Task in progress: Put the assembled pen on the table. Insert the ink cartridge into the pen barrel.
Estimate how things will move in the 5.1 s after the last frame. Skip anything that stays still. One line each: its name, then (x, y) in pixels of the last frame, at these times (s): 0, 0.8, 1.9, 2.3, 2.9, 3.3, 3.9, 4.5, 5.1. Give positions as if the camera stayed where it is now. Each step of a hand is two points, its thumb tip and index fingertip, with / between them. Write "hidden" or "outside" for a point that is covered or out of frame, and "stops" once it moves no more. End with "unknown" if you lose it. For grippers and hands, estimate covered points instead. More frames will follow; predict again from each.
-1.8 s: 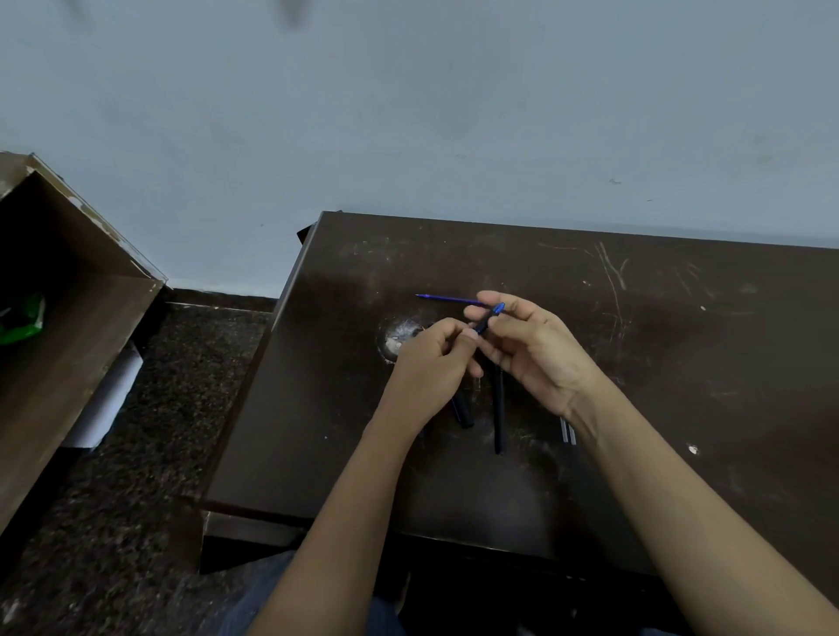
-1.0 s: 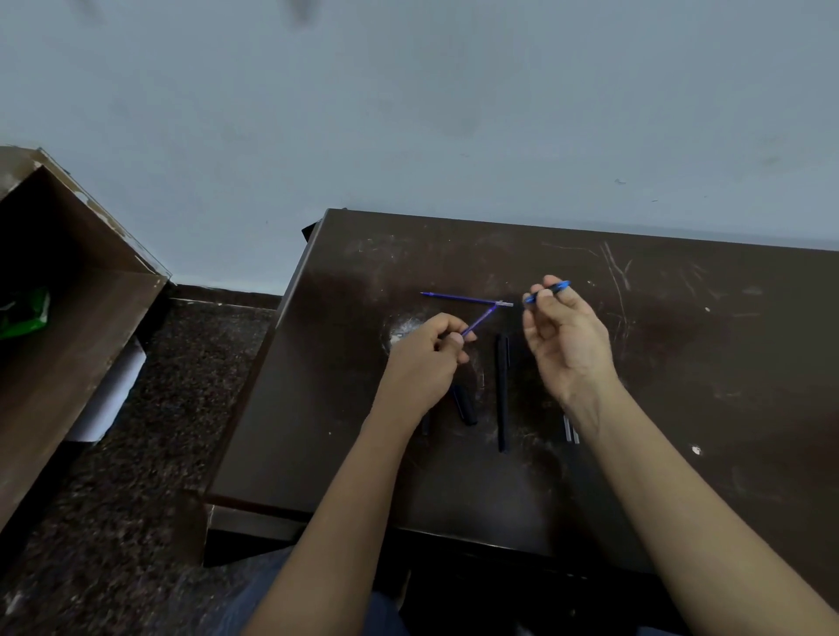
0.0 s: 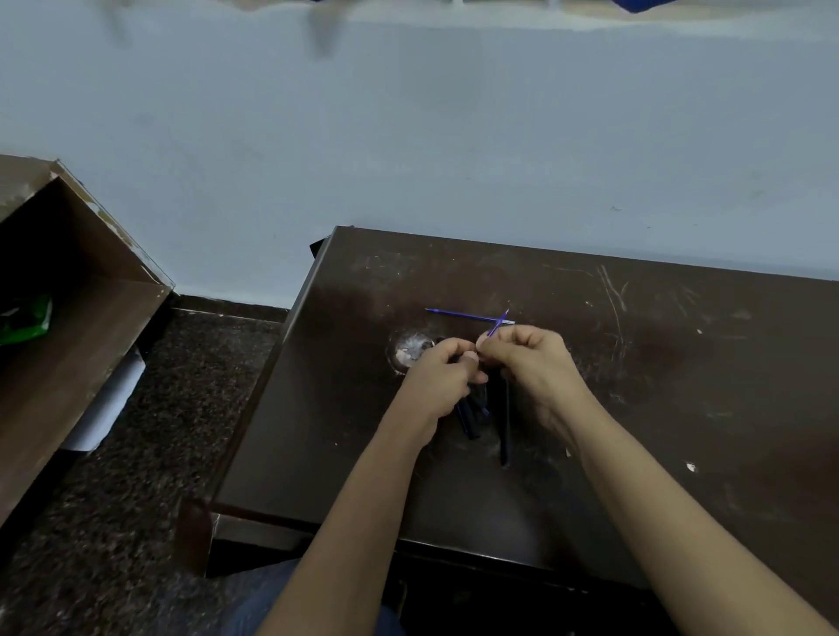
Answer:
dark pen barrel: (464, 361) hidden hidden (457, 353) (455, 354) (463, 353) (459, 358) (442, 345) (452, 354)
blue-tipped pen grip section: (480, 407) (480, 407) (480, 407) (480, 407) (480, 407) (480, 407) (480, 407) (468, 375) (552, 302)
blue ink cartridge: (493, 329) (453, 326) (454, 315) (471, 316) stops
blue ink cartridge: (577, 447) (577, 447) (577, 447) (577, 447) (574, 409) (576, 316) (504, 328) (473, 311) (495, 329)
left hand: (471, 351)/(488, 354) (456, 344)/(477, 347) (453, 345)/(475, 346) (456, 348)/(476, 350) (457, 342)/(468, 340) (459, 343)/(485, 352) (466, 344)/(490, 351) (449, 331)/(474, 335) (463, 347)/(479, 343)
right hand: (479, 345)/(480, 349) (464, 317)/(463, 321) (461, 309)/(462, 299) (547, 331)/(542, 327) (571, 389)/(580, 398) (581, 302)/(574, 311) (504, 332)/(498, 335) (476, 380)/(474, 366) (545, 299)/(544, 298)

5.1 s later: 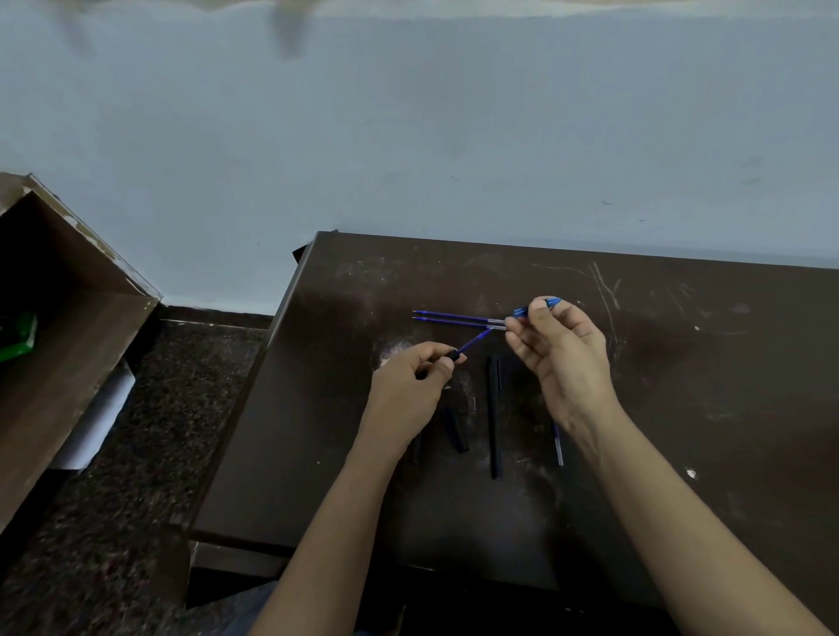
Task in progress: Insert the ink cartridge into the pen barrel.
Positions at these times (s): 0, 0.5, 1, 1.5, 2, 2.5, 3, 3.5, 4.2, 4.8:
blue-tipped pen grip section: (536, 307) (513, 315) (486, 333) (480, 336) stops
left hand: (447, 357)/(463, 351) (446, 357)/(462, 353) (444, 343)/(464, 366) (449, 346)/(458, 360) (449, 350)/(461, 365) (453, 347)/(448, 357) (440, 338)/(462, 370) (454, 352)/(453, 360) (449, 344)/(464, 371) (454, 352)/(470, 376)
right hand: (531, 303)/(530, 302) (508, 317)/(505, 307) (483, 336)/(479, 324) (476, 342)/(470, 329) (474, 340)/(470, 331) (472, 339)/(468, 333) (473, 339)/(467, 335) (468, 340)/(464, 337) (471, 338)/(464, 338) (473, 336)/(467, 330)

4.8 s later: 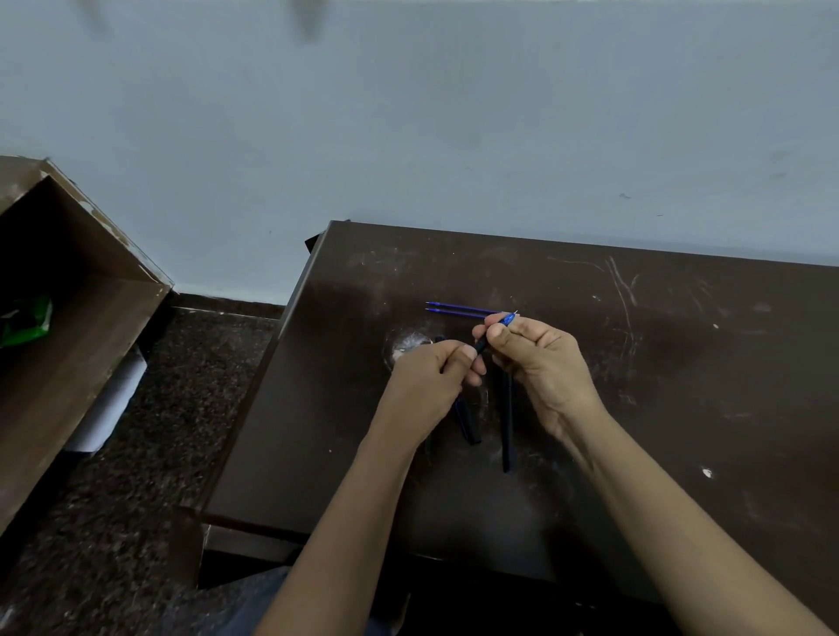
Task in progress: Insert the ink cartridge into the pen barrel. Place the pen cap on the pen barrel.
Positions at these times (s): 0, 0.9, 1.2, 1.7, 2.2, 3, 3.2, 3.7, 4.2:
dark pen barrel: (459, 363) (442, 353) (456, 356) (460, 365) (470, 369) (488, 398) stops
blue-tipped pen grip section: (496, 330) (475, 326) (492, 334) hidden hidden hidden hidden hidden hidden
dark pen cap with blue clip: (467, 424) (513, 339) (531, 318) (500, 331) (499, 345) (488, 365) stops
left hand: (469, 343)/(485, 368) (456, 342)/(456, 344) (467, 350)/(469, 352) (485, 355)/(482, 361) (482, 364)/(474, 369) (487, 390)/(473, 380) (490, 395)/(477, 374) stops
right hand: (489, 328)/(484, 322) (517, 331)/(520, 317) (542, 311)/(548, 301) (496, 334)/(507, 308) (492, 345)/(507, 323) (503, 391)/(509, 354) stops

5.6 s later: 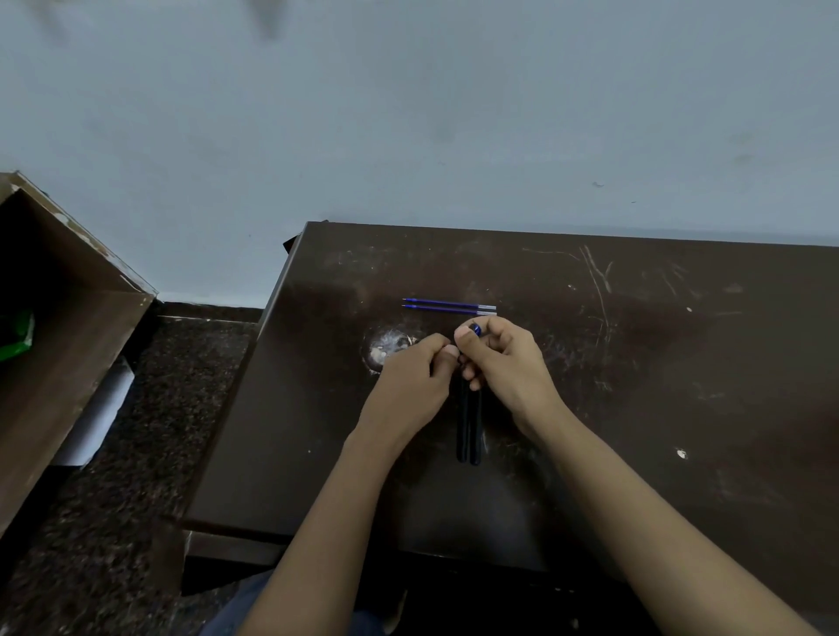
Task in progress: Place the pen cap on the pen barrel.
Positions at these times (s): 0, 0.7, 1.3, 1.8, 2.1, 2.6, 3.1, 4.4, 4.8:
dark pen barrel: (443, 354) (425, 358) (413, 335) (437, 348) (446, 357) (455, 351) stops
dark pen cap with blue clip: (472, 333) (479, 324) (442, 371) hidden hidden hidden hidden hidden hidden
blue-tipped pen grip section: hidden (447, 339) (422, 318) (452, 324) (474, 336) (479, 328) (483, 326) (471, 322) (471, 324)
left hand: (451, 345)/(455, 367) (442, 331)/(430, 376) (407, 332)/(420, 351) (432, 337)/(439, 363) (457, 350)/(459, 371) (462, 340)/(465, 377) (467, 339)/(469, 376) (458, 333)/(475, 367) (456, 333)/(475, 367)
right hand: (459, 329)/(456, 340) (484, 315)/(478, 316) (436, 390)/(436, 373) (448, 327)/(451, 361) (454, 320)/(469, 370) (464, 320)/(469, 370) (466, 319)/(465, 365) (469, 328)/(459, 315) (468, 330)/(461, 317)

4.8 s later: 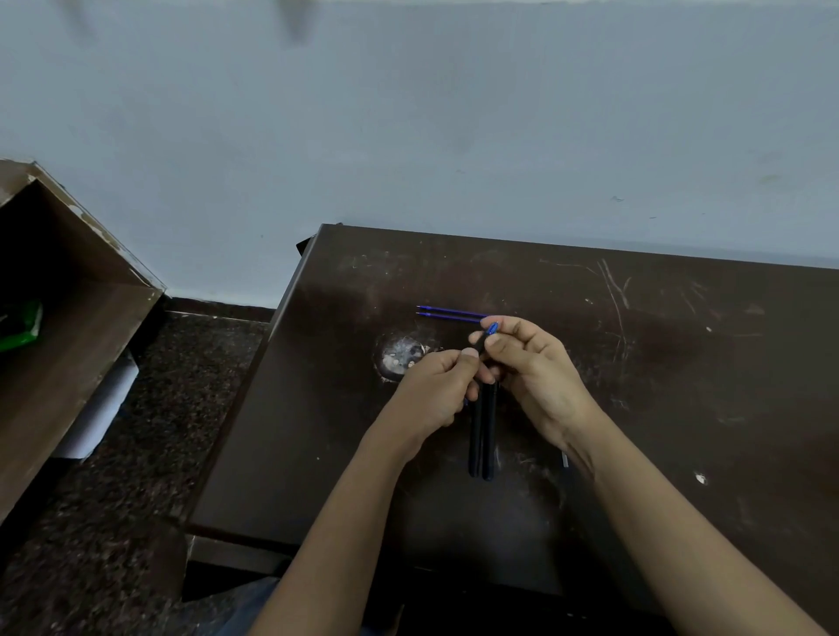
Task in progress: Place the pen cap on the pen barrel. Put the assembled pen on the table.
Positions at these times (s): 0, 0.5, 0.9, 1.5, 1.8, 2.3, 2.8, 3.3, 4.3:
dark pen barrel: (473, 358) (475, 357) (474, 357) (468, 355) (458, 354) (431, 359) (407, 346) (446, 367) hidden
blue-tipped pen grip section: (489, 336) (488, 334) (489, 334) (483, 335) (478, 335) (538, 309) (439, 387) (455, 394) (455, 394)
blue ink cartridge: hidden hidden hidden hidden hidden (453, 334) (418, 320) (463, 336) (438, 327)
left hand: (474, 344)/(493, 381) (475, 345)/(492, 380) (473, 347)/(490, 380) (469, 346)/(483, 372) (465, 350)/(473, 377) (431, 359)/(445, 379) (410, 351)/(426, 364) (445, 376)/(456, 385) (427, 370)/(438, 376)
right hand: (486, 341)/(479, 329) (484, 334)/(469, 333) (480, 340)/(465, 330) (479, 337)/(466, 324) (470, 342)/(464, 327) (528, 313)/(535, 293) (448, 381)/(438, 371) (457, 343)/(452, 339) (455, 322)/(451, 320)

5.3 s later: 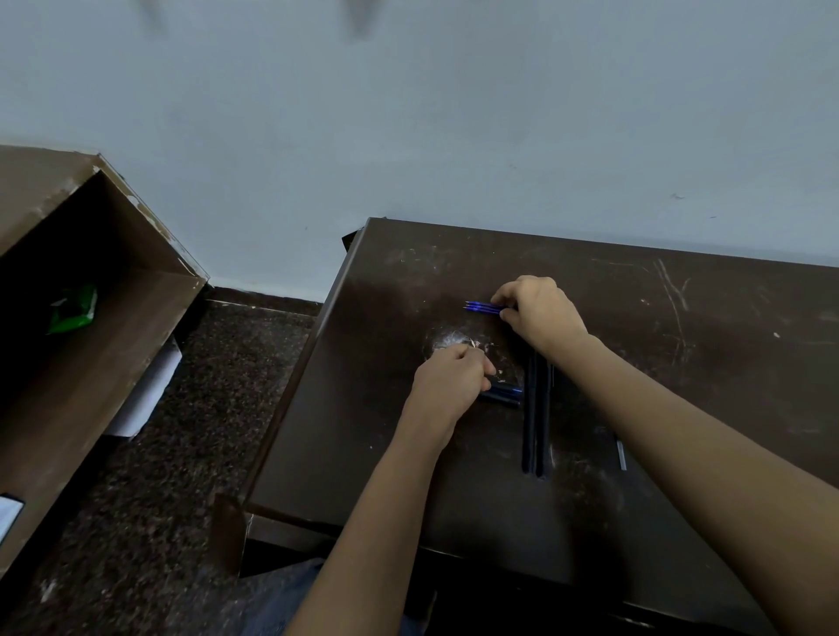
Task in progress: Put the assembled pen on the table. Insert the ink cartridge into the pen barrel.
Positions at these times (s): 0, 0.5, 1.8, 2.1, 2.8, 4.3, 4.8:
blue ink cartridge: (620, 452) (620, 452) (620, 452) (621, 414) (603, 324) (520, 330) (526, 344)
dark pen barrel: hidden hidden (466, 352) (476, 350) (500, 361) (485, 352) (489, 363)
blue-tipped pen grip section: (506, 389) (506, 389) (506, 389) (506, 389) (506, 389) (566, 322) (566, 318)
blue ink cartridge: (490, 312) (490, 312) (515, 315) stops
left hand: (479, 363)/(493, 370) (479, 361)/(493, 368) (477, 350)/(490, 350) (484, 342)/(501, 347) (500, 360)/(527, 372) (489, 349)/(513, 356) (497, 360)/(522, 368)
right hand: (509, 310)/(496, 301) (505, 311)/(493, 303) (549, 307)/(543, 300) (605, 388)/(650, 374) (598, 319)/(594, 317) (557, 327)/(557, 314) (557, 321)/(554, 309)

